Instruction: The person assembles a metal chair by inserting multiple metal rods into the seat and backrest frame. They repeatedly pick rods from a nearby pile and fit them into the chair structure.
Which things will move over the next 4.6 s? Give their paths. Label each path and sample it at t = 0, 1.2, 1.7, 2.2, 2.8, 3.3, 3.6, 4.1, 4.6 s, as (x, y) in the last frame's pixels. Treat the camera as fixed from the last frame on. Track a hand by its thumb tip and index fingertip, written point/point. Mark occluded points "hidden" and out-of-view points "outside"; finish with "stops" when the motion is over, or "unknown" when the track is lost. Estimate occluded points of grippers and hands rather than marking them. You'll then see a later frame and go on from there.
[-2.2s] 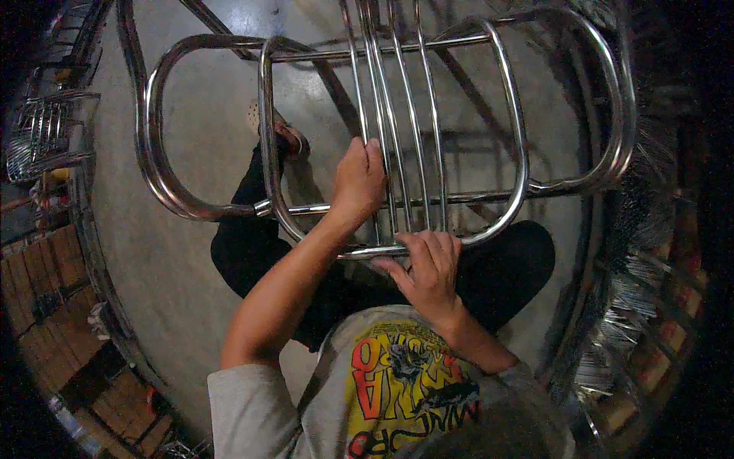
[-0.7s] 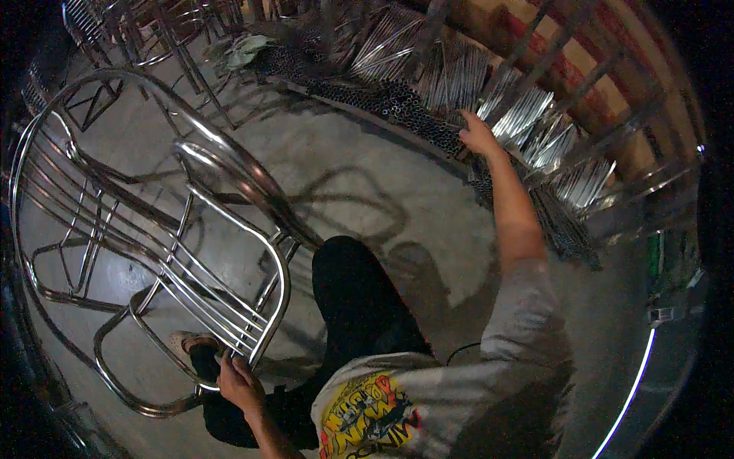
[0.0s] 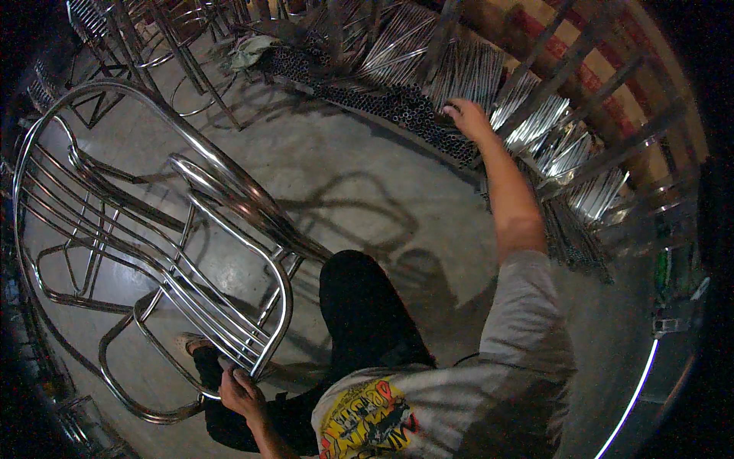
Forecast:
bent chrome rod: hidden (469, 266) hidden hidden (284, 400) (280, 356) (194, 310) (155, 272) (151, 245)
bent chrome rod: hidden (407, 247) (419, 293) (461, 331) (461, 331) (461, 331) (461, 331) hidden hidden
left hand: (234, 371)/(232, 365) (239, 364)/(236, 358) (239, 367)/(236, 361) (244, 366)/(239, 362) (130, 304)/(141, 236) (238, 273)/(209, 264) (155, 242)/(129, 236) (98, 176)/(87, 175) (99, 165)/(88, 165)
right hand: (445, 108)/(450, 99) (595, 9)/(582, 17) (409, 206)/(414, 205) (453, 163)/(447, 168) unknown

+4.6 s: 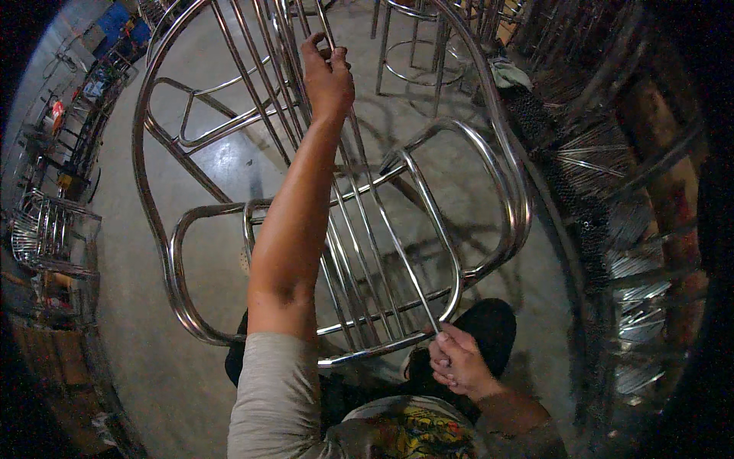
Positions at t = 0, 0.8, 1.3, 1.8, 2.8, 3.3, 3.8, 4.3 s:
chrome tubular chair frame: (344, 197) (336, 188) (336, 194) (332, 193) (322, 196) stops
bent chrome rod: (365, 172) (359, 171) (349, 176) (349, 175) hidden hidden hidden (349, 178)
bent chrome rod: hidden hidden hidden hidden (470, 395) (534, 225) (457, 273) (299, 246)
left hand: (340, 51)/(323, 40) (372, 327)/(350, 336) (376, 339)/(357, 346) (375, 339)/(357, 346) (338, 324)/(330, 332) (346, 323)/(332, 315) (388, 306)/(439, 268) (238, 207)/(256, 206)
right hand: (440, 332)/(427, 335) (409, 276)/(423, 272) (401, 265)/(415, 266) (402, 270)/(416, 269) (453, 361)/(459, 361) (535, 285)/(544, 276) (612, 365)/(604, 346) (554, 299)/(492, 305)

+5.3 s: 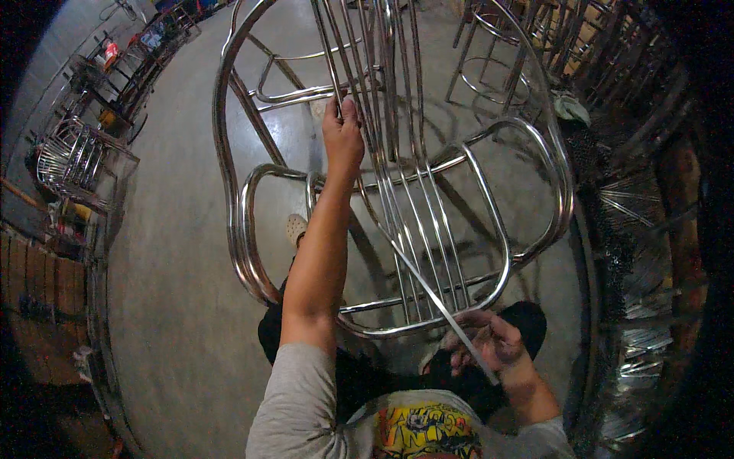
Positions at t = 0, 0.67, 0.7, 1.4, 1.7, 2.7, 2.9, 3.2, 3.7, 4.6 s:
bent chrome rod: (365, 195) (359, 192) (359, 192) (363, 181) (364, 186) (353, 162) (352, 157) (366, 161) (372, 173) (358, 167)
left hand: (349, 100)/(344, 94) (347, 106)/(340, 99) (346, 106)/(340, 99) (372, 211)/(363, 211) (379, 255)/(380, 262) (367, 252)/(359, 249) (372, 268)/(367, 264) (376, 285)/(369, 279) (383, 317)/(374, 305) (366, 309)/(363, 293)
right hand: (491, 326)/(463, 312) (453, 324)/(432, 315) (453, 324)/(431, 314) (393, 298)/(391, 292) (398, 305)/(400, 289) (404, 328)/(384, 326) (399, 326)/(384, 333) (414, 322)/(419, 307) (326, 91)/(335, 87) (326, 75)/(334, 70)

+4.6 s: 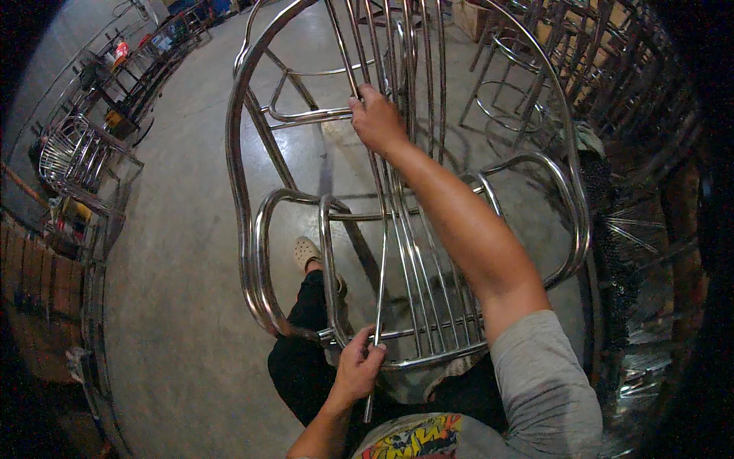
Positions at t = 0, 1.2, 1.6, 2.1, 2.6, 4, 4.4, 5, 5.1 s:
bent chrome rod: (382, 201) (379, 216) (378, 212) (386, 206) (391, 214) (411, 210) (390, 218) stops
left hand: (383, 344)/(379, 328) (391, 304)/(382, 293) (392, 286)/(385, 277) (394, 286)/(383, 276) (399, 291)/(386, 280) (397, 291)/(380, 269) (400, 291)/(384, 271) (422, 299)/(411, 273) (429, 300)/(421, 274)
right hand: (351, 98)/(358, 93) (432, 332)/(414, 331) (427, 344)/(411, 338) (426, 366)/(403, 355) (430, 373)/(420, 349) (574, 368)/(571, 354) (578, 353)/(575, 345) (531, 344)/(538, 333) (530, 343)/(538, 334)

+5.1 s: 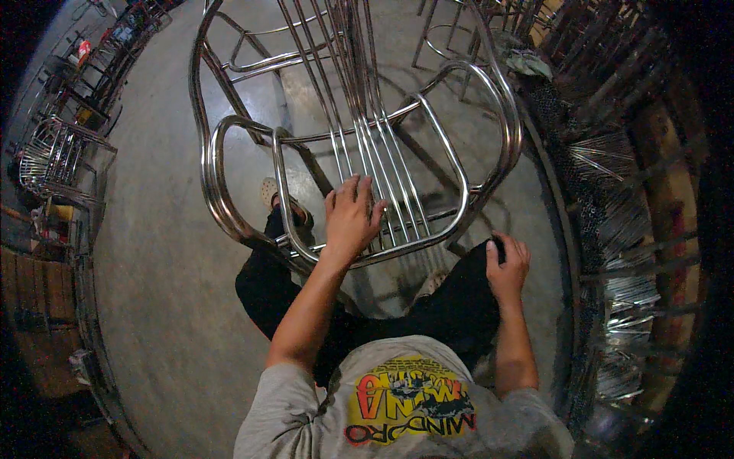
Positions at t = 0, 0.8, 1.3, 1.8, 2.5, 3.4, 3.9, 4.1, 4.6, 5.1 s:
bent chrome rod: hidden hidden hidden hidden hidden (667, 276) (584, 140) (500, 173) (511, 141) (524, 100)
left hand: (380, 203)/(368, 178) (396, 206)/(388, 183) (400, 206)/(388, 183) (386, 207)/(382, 184) (381, 201)/(374, 180) (387, 202)/(383, 180) (400, 204)/(394, 183) stops
right hand: (491, 245)/(497, 235) (490, 244)/(495, 235) (489, 244)/(495, 234) (484, 246)/(492, 234) (585, 313)/(584, 321) (603, 326)/(608, 328) (543, 296)/(556, 287) (501, 305)/(509, 293) (491, 302)/(483, 295) (500, 291)/(496, 281)

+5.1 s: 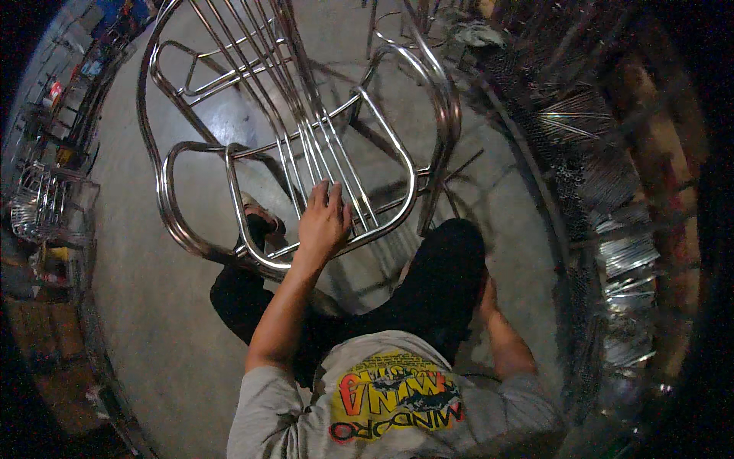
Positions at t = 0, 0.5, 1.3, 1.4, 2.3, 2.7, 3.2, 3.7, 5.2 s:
bent chrome rod: (467, 73) (466, 17) (386, 48) (378, 79) (329, 101) (337, 96) (336, 107) (325, 108) (329, 109)
left hand: (346, 205)/(336, 183) (359, 160)/(345, 137) (315, 87)/(297, 87) (319, 85)/(304, 70) (330, 49)/(320, 19) (312, 109)/(282, 87) (324, 252)/(309, 265) (326, 258)/(314, 267) (320, 257)/(311, 269)
right hand: (479, 273)/(474, 263) (503, 197)/(503, 187) (508, 187)/(518, 157) (481, 228)/(485, 205) (401, 197)/(394, 197) (382, 184)/(384, 180) (371, 168)/(381, 167) (365, 162)/(377, 166) (368, 170)/(379, 172)

